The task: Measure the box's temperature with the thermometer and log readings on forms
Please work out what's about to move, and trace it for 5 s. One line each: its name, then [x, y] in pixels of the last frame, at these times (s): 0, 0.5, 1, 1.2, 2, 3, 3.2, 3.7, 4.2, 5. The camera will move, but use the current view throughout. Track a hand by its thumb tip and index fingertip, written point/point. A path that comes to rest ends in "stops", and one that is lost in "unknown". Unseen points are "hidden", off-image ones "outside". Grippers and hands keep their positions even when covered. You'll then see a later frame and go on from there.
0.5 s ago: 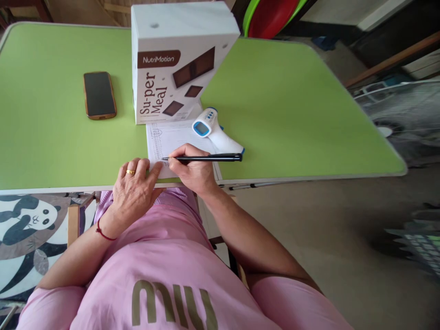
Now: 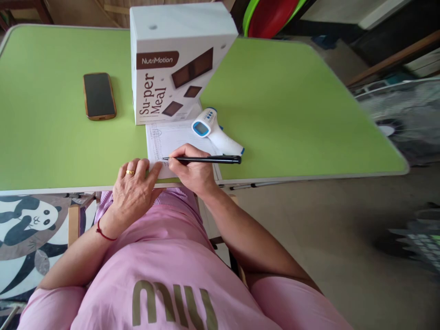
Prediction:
white Super Meal box: [175, 71] [175, 71] [175, 71] [175, 71] [175, 71] [166, 79] [165, 81] [150, 92] [164, 145] [165, 144]
white and blue infrared thermometer: [214, 133] [214, 133] [214, 133] [214, 133] [214, 133] [205, 132] [203, 132] [283, 158] [200, 228] [198, 224]
right hand: [170, 159]/[170, 162] [173, 157]/[173, 161] [173, 159]/[173, 162] [174, 157]/[174, 160] [172, 157]/[172, 161] [200, 143]/[215, 125] [200, 141]/[211, 128] [229, 179]/[229, 152] [167, 246]/[182, 240] [159, 240]/[170, 240]

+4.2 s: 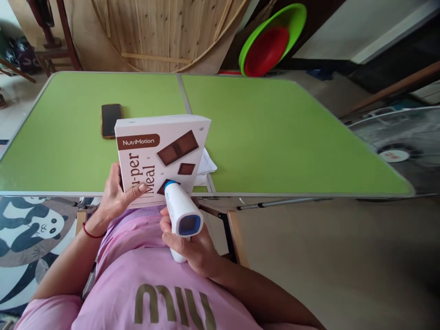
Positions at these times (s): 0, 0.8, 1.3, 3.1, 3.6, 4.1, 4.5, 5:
white Super Meal box: [160, 158] [160, 157] [159, 157] [171, 109] stops
white and blue infrared thermometer: [181, 216] [178, 211] [178, 211] [206, 148] stops
left hand: [145, 185]/[133, 166] [147, 183]/[135, 165] [147, 182]/[135, 163] [154, 134]/[147, 112] [151, 170]/[141, 145] [163, 198]/[159, 172] [154, 198]/[160, 181] [151, 194]/[158, 185]
right hand: [159, 234]/[172, 234] [153, 230]/[163, 233] [151, 234]/[167, 233] [199, 159]/[206, 149] [177, 161]/[181, 153] unknown

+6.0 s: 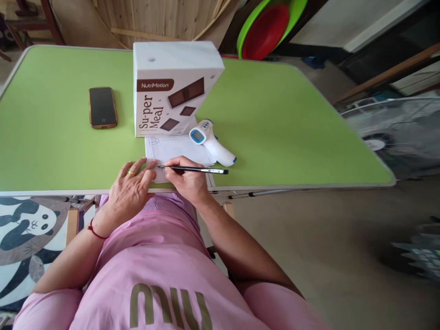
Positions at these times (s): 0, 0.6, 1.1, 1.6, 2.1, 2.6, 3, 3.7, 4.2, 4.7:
white Super Meal box: [174, 91] [174, 91] [174, 91] [174, 91] [174, 91] [174, 91] [174, 91] [167, 95] [145, 60] [148, 179]
white and blue infrared thermometer: [210, 143] [210, 143] [210, 143] [210, 143] [210, 143] [210, 143] [210, 143] [201, 139] [202, 135] [299, 196]
black pen: [194, 169] [194, 169] [199, 169] [198, 169] [196, 169] [195, 169] [198, 172] [177, 163] [177, 163] hidden
left hand: [150, 192]/[154, 179] [149, 192]/[154, 179] [149, 192]/[154, 179] [149, 191]/[155, 180] [150, 191]/[155, 179] [150, 191]/[155, 179] [148, 169]/[137, 141] [152, 130]/[139, 104] [136, 126]/[131, 110] [131, 198]/[119, 179]
right hand: [165, 168]/[164, 170] [167, 167]/[165, 169] [171, 167]/[170, 169] [170, 167]/[170, 171] [168, 167]/[167, 168] [169, 167]/[167, 169] [186, 156]/[176, 152] [194, 144]/[193, 132] [198, 147]/[204, 143] [233, 221]/[213, 188]

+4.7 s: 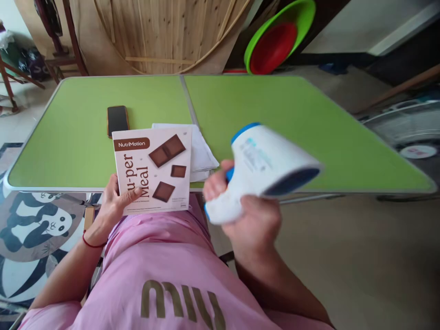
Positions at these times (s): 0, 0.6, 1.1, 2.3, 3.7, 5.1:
white Super Meal box: [153, 170] [154, 170] [155, 168] [150, 170] [174, 98] [174, 103]
white and blue infrared thermometer: [254, 172] [179, 222] [174, 221] [223, 181] [220, 152] [220, 152]
black pen: hidden hidden hidden hidden [183, 172] [193, 137]
stack of paper forms: [198, 153] [198, 153] [198, 153] [198, 153] [198, 153] [179, 160]
left hand: [140, 188]/[131, 176] [144, 189]/[135, 175] [145, 189]/[137, 175] [140, 188]/[136, 173] [154, 124]/[145, 108] [167, 161]/[146, 135]
right hand: [218, 200]/[206, 178] [160, 237]/[172, 238] [155, 236]/[169, 243] [201, 194]/[202, 192] [188, 158]/[180, 164] [181, 133]/[181, 128]

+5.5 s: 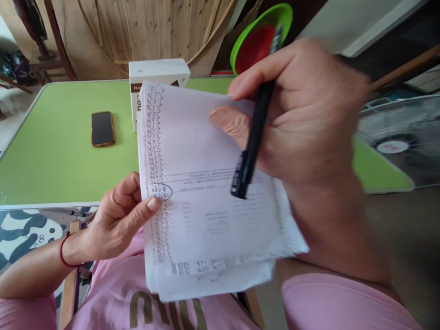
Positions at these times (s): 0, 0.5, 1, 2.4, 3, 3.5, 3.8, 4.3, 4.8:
black pen: [257, 117] [178, 165] [179, 140] [177, 148] [178, 148] stops
stack of paper forms: hidden [179, 198] [170, 196] stops
left hand: [163, 201]/[163, 197] [168, 195]/[155, 170] stops
right hand: [204, 111]/[223, 115] [166, 161]/[167, 161] [154, 146]/[156, 147] [155, 154]/[159, 157] [155, 154]/[160, 157] stops

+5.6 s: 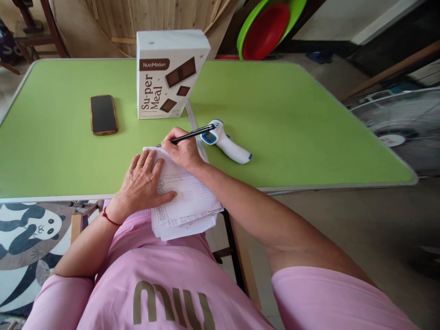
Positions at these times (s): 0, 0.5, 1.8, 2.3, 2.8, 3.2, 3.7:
white Super Meal box: [170, 76] [170, 76] hidden [162, 55] [166, 134] [170, 139] [169, 138]
white and blue infrared thermometer: [224, 142] [224, 142] [224, 142] [212, 132] [307, 182] [201, 216] [193, 208]
black pen: [186, 136] [185, 136] [171, 160] [172, 146] hidden hidden hidden
right hand: [163, 142]/[168, 144] [163, 142]/[167, 145] [167, 167]/[162, 159] [201, 141]/[214, 123] [236, 214]/[224, 196] [171, 239]/[179, 240] [165, 227]/[171, 226]

